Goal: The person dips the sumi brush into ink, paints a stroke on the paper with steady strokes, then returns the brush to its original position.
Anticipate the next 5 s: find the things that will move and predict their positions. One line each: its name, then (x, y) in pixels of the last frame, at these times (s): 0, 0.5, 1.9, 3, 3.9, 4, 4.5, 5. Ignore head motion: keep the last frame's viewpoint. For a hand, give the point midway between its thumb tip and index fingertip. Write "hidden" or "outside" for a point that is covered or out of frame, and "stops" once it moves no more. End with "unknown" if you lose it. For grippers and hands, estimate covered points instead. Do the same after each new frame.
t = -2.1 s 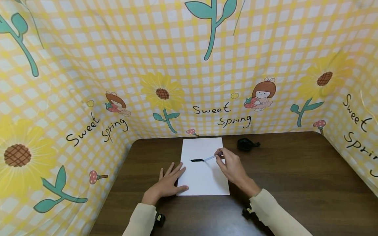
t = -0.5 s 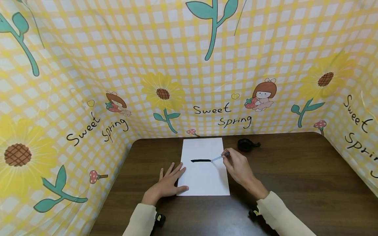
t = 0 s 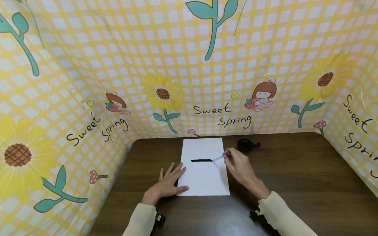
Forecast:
thin sumi ink brush: (221, 157) (223, 157) (226, 157) (229, 156) (232, 152) (233, 152) (237, 150) (244, 146)
right hand: (217, 155) (219, 154) (221, 153) (224, 153) (228, 150) (229, 149) (232, 148) (240, 145)

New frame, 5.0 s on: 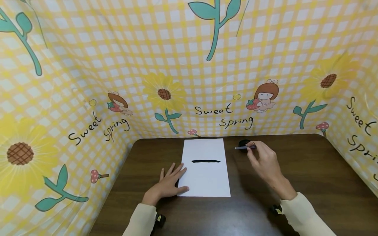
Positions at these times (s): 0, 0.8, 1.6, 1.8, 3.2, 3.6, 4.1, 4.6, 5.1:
thin sumi ink brush: (245, 147) (256, 141) (263, 137) (264, 138) (259, 146) (258, 148) (257, 150) (258, 151) (257, 153)
right hand: (241, 146) (253, 140) (255, 139) (255, 139) (248, 149) (247, 152) (246, 156) (246, 158) (248, 161)

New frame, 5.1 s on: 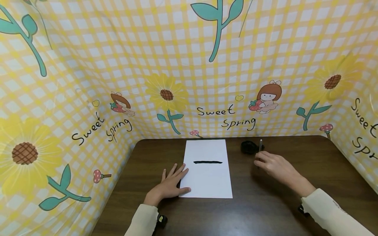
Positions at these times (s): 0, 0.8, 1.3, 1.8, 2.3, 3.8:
right hand: (250, 162) (252, 166) (253, 168) (254, 170) (253, 170) (254, 165)

